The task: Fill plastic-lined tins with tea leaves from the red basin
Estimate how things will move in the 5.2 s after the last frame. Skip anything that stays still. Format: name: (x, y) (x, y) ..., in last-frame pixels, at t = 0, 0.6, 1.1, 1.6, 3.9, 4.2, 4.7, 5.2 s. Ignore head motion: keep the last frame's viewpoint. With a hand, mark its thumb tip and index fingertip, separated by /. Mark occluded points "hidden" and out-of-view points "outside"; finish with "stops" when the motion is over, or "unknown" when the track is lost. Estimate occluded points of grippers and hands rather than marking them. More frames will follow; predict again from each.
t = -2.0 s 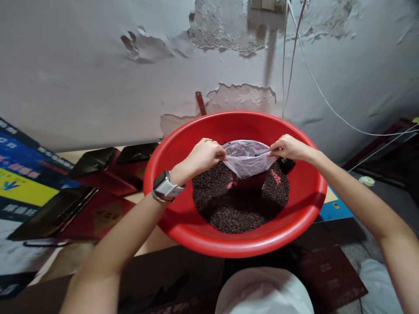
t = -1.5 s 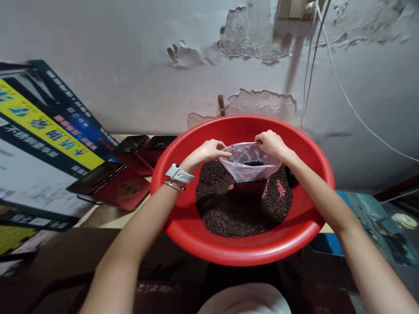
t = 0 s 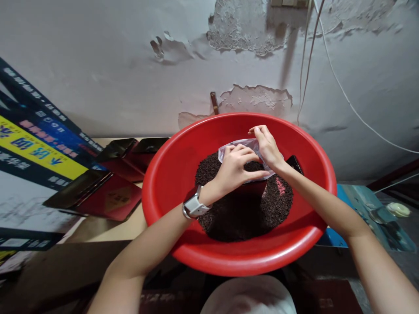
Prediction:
clear plastic liner bag: (248, 160) (250, 160) (250, 168) (249, 166) (251, 172) (256, 167) (265, 171) (263, 173)
black rectangular tin lid: (294, 165) (294, 165) (294, 165) (294, 165) (294, 165) (294, 165) (295, 173) (284, 155)
left hand: (269, 172)/(262, 165) (232, 146)/(223, 152) (216, 170)/(223, 169) (208, 152)/(204, 153) (254, 168)/(251, 165) (254, 168)/(253, 158) (265, 170)/(260, 177) (264, 175)/(268, 173)
right hand: (256, 127)/(250, 134) (261, 153)/(262, 143) (282, 157)/(275, 161) (278, 146)/(278, 152) (250, 164)/(246, 162) (258, 165)/(260, 171) (278, 158)/(279, 155) (284, 149)/(283, 145)

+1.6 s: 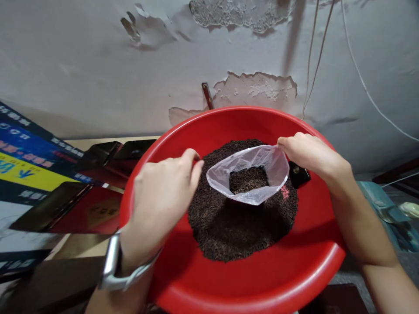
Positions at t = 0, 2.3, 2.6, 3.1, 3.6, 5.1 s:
red rectangular tea tin: (249, 190) (249, 190) (249, 190) (253, 197) (253, 199) (252, 203)
clear plastic liner bag: (249, 174) (252, 178) (257, 173) (268, 176) (266, 177) hidden
black rectangular tin lid: (299, 175) (299, 175) (299, 175) (306, 183) (293, 162) (254, 189)
left hand: (196, 164)/(193, 162) (256, 174)/(251, 170) (254, 174)/(254, 163) (268, 175)/(262, 182) (267, 180)/(271, 177) (249, 178)/(246, 170)
right hand: (284, 149)/(283, 155) (250, 170)/(246, 167) (260, 170)/(262, 177) (282, 161)/(284, 157) (290, 150)/(289, 144) (260, 165)/(264, 165)

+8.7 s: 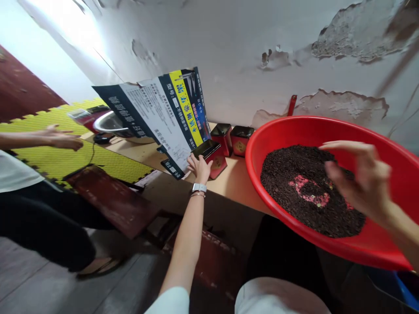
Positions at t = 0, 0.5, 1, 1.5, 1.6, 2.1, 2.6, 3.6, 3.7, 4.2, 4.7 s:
red rectangular tea tin: (212, 160) (231, 120) (335, 172) (330, 181) (330, 181) (325, 180) stops
black rectangular tin lid: (206, 150) (224, 110) (333, 151) (328, 170) (327, 170) (346, 152) (352, 165) (351, 195) stops
clear plastic liner bag: hidden hidden hidden hidden hidden hidden (322, 185) (322, 175) (330, 171) (330, 169) (336, 165)
left hand: (212, 158)/(208, 155) (223, 141)/(218, 143) (323, 163)/(317, 159) (323, 181)/(318, 175) (324, 162)/(322, 158) (309, 170)/(312, 163) (307, 169)/(311, 167) (321, 163)/(319, 164) (330, 165)/(323, 165) (326, 161)/(322, 164) (328, 144)/(324, 144)
right hand: (310, 165)/(306, 154) (284, 143)/(277, 136) (337, 148)/(333, 148) (329, 176)/(324, 172) (331, 176)/(327, 175) (362, 143)/(371, 147) (349, 159)/(351, 160) (328, 169)/(329, 172) (331, 162)/(332, 166) (344, 167)/(338, 160) (355, 154)/(341, 154)

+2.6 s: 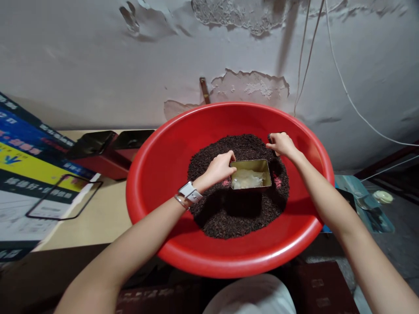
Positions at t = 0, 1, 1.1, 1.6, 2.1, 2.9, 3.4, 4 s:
black rectangular tin lid: (273, 148) (275, 180) stops
clear plastic liner bag: (249, 181) (245, 172) (249, 166) (249, 164) (248, 161) (250, 163) stops
left hand: (231, 169)/(234, 164) (239, 160)/(238, 161) (246, 161)/(240, 163) (240, 158)/(238, 162) (232, 141)/(229, 141) (236, 176)/(235, 159) (240, 181)/(240, 158) (240, 183)/(236, 156)
right hand: (268, 145)/(270, 145) (248, 163)/(249, 167) (247, 156)/(249, 161) (260, 157)/(255, 152) (261, 145)/(250, 147) (269, 169)/(269, 163) (264, 179)/(259, 157) (260, 180)/(259, 152)

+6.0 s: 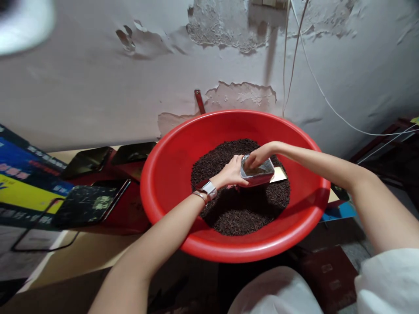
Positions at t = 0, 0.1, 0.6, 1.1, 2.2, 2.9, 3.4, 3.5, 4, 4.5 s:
left hand: (247, 184)/(247, 157) (248, 184)/(246, 157) (252, 186)/(243, 153) (252, 186)/(242, 154) (232, 168)/(230, 149) (231, 154)/(226, 148) (264, 153)/(262, 149) (264, 151)/(261, 146) (229, 185)/(220, 161) (227, 171)/(223, 163)
right hand: (253, 169)/(246, 171) (256, 162)/(248, 164) (278, 153)/(273, 152) (296, 164)/(284, 153) (300, 172)/(285, 162) (301, 166)/(287, 156) (303, 165)/(287, 152) (303, 165)/(288, 152) (302, 161)/(287, 151) (302, 168)/(287, 152)

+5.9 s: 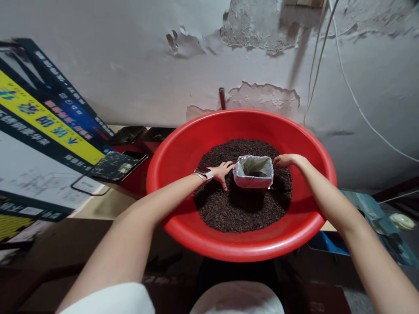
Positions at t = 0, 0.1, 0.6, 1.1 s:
left hand: (226, 192)/(238, 166) (226, 192)/(236, 166) (233, 154)/(233, 147) (261, 160)/(264, 147)
right hand: (289, 173)/(278, 164) (283, 169)/(275, 165) (279, 164)/(272, 165) (278, 164)/(270, 165)

